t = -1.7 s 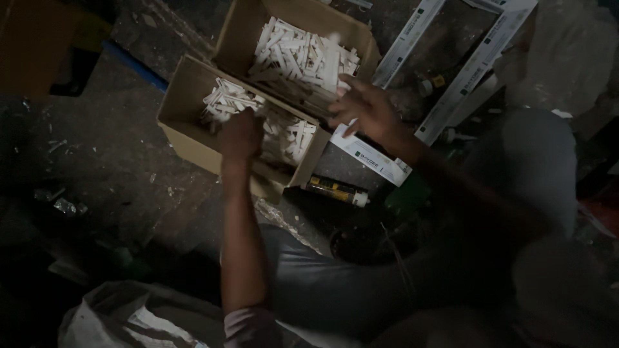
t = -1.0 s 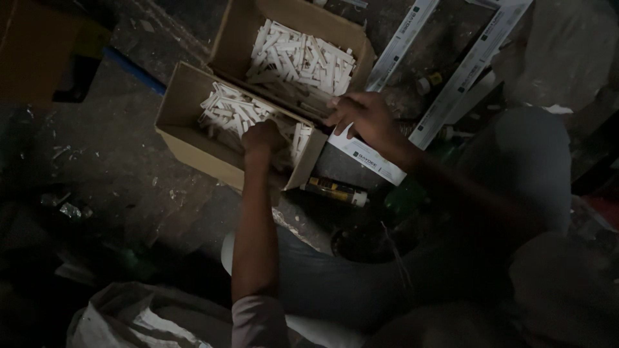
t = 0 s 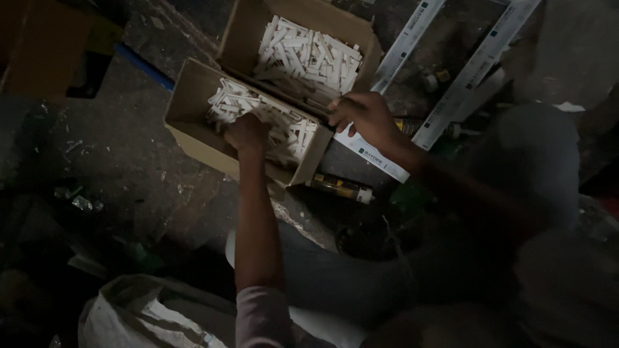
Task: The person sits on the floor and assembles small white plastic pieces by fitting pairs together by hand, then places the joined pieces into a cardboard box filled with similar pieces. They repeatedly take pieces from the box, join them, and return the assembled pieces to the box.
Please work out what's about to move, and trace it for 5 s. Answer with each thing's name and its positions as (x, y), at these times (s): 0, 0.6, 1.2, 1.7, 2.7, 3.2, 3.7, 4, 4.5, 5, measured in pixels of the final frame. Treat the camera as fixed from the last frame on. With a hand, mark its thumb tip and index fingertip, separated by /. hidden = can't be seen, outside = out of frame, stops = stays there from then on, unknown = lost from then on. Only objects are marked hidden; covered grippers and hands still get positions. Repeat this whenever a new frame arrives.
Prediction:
bunch of white plastic pieces: hidden hidden (235, 103) (234, 93) (265, 109) (266, 90) (250, 89) (263, 91) (265, 87) (268, 84)
white slotted plastic piece: hidden hidden hidden hidden (281, 89) (306, 94) (296, 94) (303, 93) (309, 87) (307, 81)
white plastic slider strip: hidden hidden hidden hidden (313, 85) (341, 74) (330, 70) (318, 89) (329, 86) (341, 89)
left hand: (275, 122)/(256, 125) (268, 115)/(255, 121) (253, 119)/(244, 117) (237, 97)/(236, 108) (284, 97)/(284, 113) (291, 87)/(287, 99) (270, 85)/(270, 89) (279, 86)/(277, 84) (285, 81)/(284, 82) (290, 75)/(289, 78)
right hand: (341, 103)/(331, 108) (329, 106)/(327, 115) (302, 142)/(302, 141) (273, 128)/(273, 123) (297, 104)/(313, 100) (326, 100)/(324, 97) (329, 86)/(334, 77) (327, 100)/(322, 83) (332, 94)/(328, 78) (338, 94)/(337, 82)

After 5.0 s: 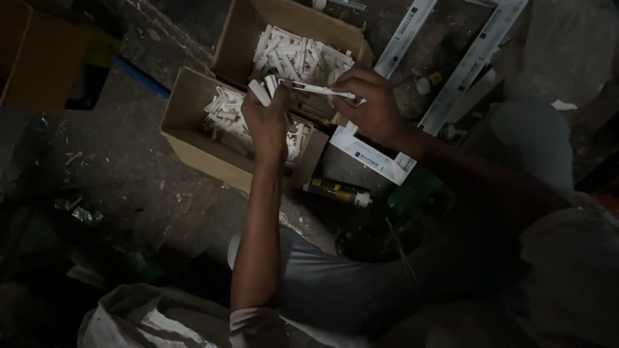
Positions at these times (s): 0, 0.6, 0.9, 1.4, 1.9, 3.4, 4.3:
bunch of white plastic pieces: (264, 91) (275, 91) (285, 97) (264, 92) (272, 96) (321, 114) (292, 94)
white slotted plastic piece: (303, 87) (316, 89) (323, 91) (311, 89) (315, 96) hidden hidden
white plastic slider strip: (336, 94) (341, 94) (339, 94) (313, 90) (318, 97) hidden hidden
left hand: (286, 82)/(285, 85) (295, 82)/(300, 93) (308, 85)/(316, 98) (286, 82)/(295, 98) (295, 85)/(301, 96) (310, 90)/(332, 85) (311, 87)/(317, 92)
right hand: (333, 99)/(332, 88) (332, 101)/(337, 91) (330, 102)/(337, 94) (331, 94)/(317, 83) (334, 100)/(325, 98) (326, 108)/(328, 101) (332, 96)/(333, 87)

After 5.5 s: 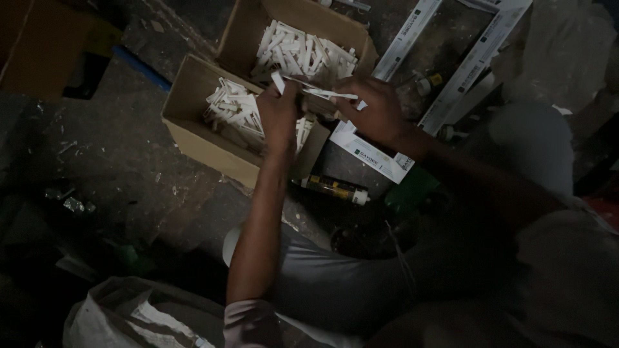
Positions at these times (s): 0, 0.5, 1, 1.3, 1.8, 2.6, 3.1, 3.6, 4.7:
bunch of white plastic pieces: (279, 82) (289, 80) (306, 100) (303, 93) (283, 82) hidden hidden hidden hidden
white slotted plastic piece: (302, 82) (311, 83) (325, 91) (328, 83) (321, 80) hidden hidden hidden hidden
white plastic slider strip: (332, 94) (336, 95) (347, 98) (352, 87) (327, 81) hidden hidden hidden hidden
bunch of white plastic pieces: hidden hidden hidden hidden hidden hidden hidden (267, 142) (322, 123)
left hand: (297, 82)/(305, 89) (306, 79)/(314, 90) (309, 79)/(328, 82) (310, 76)/(322, 75) (296, 74)/(307, 76) (278, 102)/(248, 98) (281, 95)/(255, 100) (272, 138)/(266, 140) (330, 121)/(332, 118)
right hand: (335, 102)/(338, 90) (338, 103)/(340, 94) (336, 101)/(342, 93) (334, 90)/(341, 83) (347, 80)/(337, 71) (336, 82)/(328, 75) (344, 83)/(332, 98) (311, 110)/(305, 120) (317, 95)/(316, 100)

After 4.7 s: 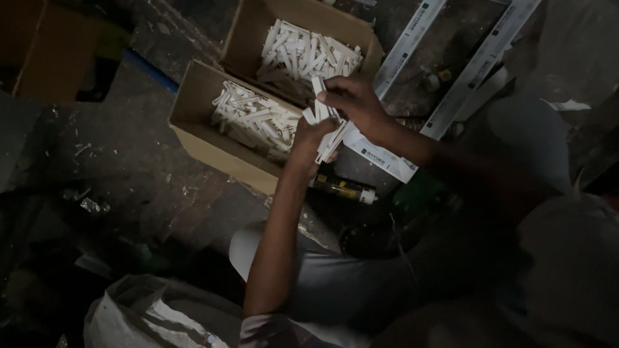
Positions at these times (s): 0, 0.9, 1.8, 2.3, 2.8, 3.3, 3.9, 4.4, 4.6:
bunch of white plastic pieces: (327, 124) (305, 117) (298, 109) (285, 107) (286, 106) (300, 107) (304, 112) (282, 106) (288, 105)
white slotted plastic piece: hidden (331, 63) (323, 98) (323, 99) (318, 92) (328, 94) (329, 98) (321, 93) (327, 90)
white plastic slider strip: hidden (348, 91) (346, 92) (346, 79) (330, 93) (332, 94) (331, 98) (324, 93) (330, 90)
left hand: (335, 121)/(337, 119) (322, 101)/(320, 98) (315, 96)/(312, 109) (301, 93)/(303, 110) (303, 92)/(302, 104) (318, 90)/(322, 107) (318, 96)/(326, 112) (297, 86)/(300, 104) (307, 88)/(310, 108)
right hand: (322, 95)/(321, 100) (341, 79)/(327, 85) (331, 97)/(337, 107) (345, 89)/(346, 79) (335, 101)/(327, 86) (344, 95)/(329, 87) (336, 103)/(328, 91) (341, 91)/(325, 83) (347, 86)/(331, 84)

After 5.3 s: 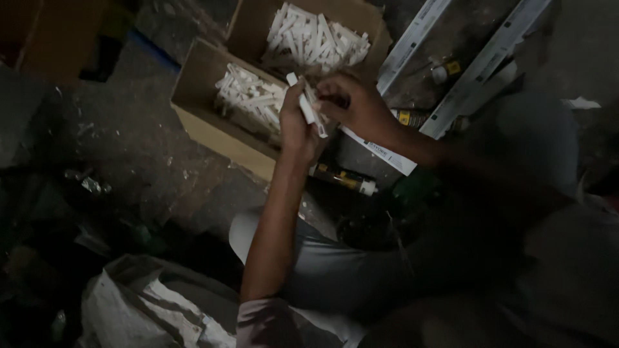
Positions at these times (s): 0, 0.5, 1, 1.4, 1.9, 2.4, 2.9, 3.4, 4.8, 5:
bunch of white plastic pieces: (308, 104) (312, 111) (306, 107) (282, 109) (280, 104) (292, 93) (279, 87) (290, 88) (286, 86) (239, 81)
white plastic slider strip: hidden (316, 86) (326, 86) (320, 92) (335, 85) (344, 81) (327, 87) (328, 86) (325, 91) (329, 79)
white slotted plastic piece: hidden hidden hidden hidden (307, 90) (316, 94) (314, 86) (315, 83) (321, 89) (326, 78)
left hand: (297, 80)/(316, 77) (301, 86)/(314, 82) (297, 82)/(312, 63) (271, 95)/(275, 61) (273, 90)/(270, 73) (310, 89)/(305, 101) (300, 79)/(300, 99) (312, 77)/(309, 100) (304, 81)/(311, 104) (262, 83)/(258, 90)
right hand: (318, 108)/(322, 90) (324, 100)/(326, 98) (334, 87)/(326, 91) (327, 96)/(322, 105) (325, 104)/(327, 103) (333, 99)/(336, 96) (338, 96)/(335, 81) (336, 99)/(341, 90) (339, 99)/(324, 84) (339, 88)/(336, 64)

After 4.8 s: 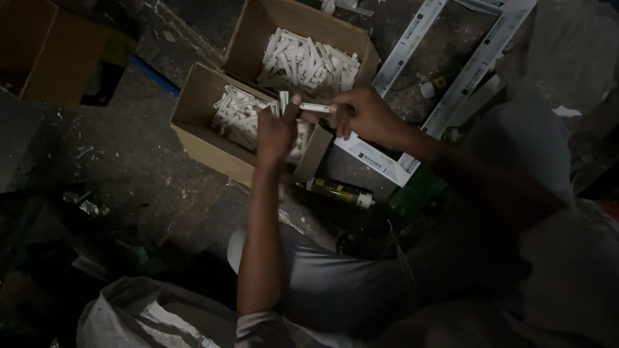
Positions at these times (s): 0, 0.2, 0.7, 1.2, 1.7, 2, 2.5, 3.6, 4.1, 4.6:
bunch of white plastic pieces: (280, 105) (235, 102) (256, 102) (279, 102) (303, 103) (312, 102) (267, 92) (280, 93) (293, 93) (305, 99)
white slotted plastic piece: hidden hidden hidden hidden hidden hidden (305, 110) (307, 88) (323, 92) (331, 96)
white plastic slider strip: hidden hidden hidden hidden hidden hidden (328, 130) (331, 94) stops
left hand: (297, 100)/(305, 121) (258, 103)/(253, 109) (263, 110)/(261, 91) (268, 123)/(255, 117) (309, 113)/(298, 111) (317, 114)/(303, 95) (290, 84)/(295, 87) (300, 85)/(298, 92) (316, 86)/(308, 76) (324, 85)/(330, 102)
right hand: (331, 116)/(316, 102) (331, 106)/(327, 83) (337, 92)/(331, 84) (330, 108)/(330, 114) (317, 121)/(311, 102) (329, 97)/(322, 94) (317, 116)/(316, 129) (335, 117)/(329, 80) (336, 106)/(348, 99) (330, 107)/(345, 89)

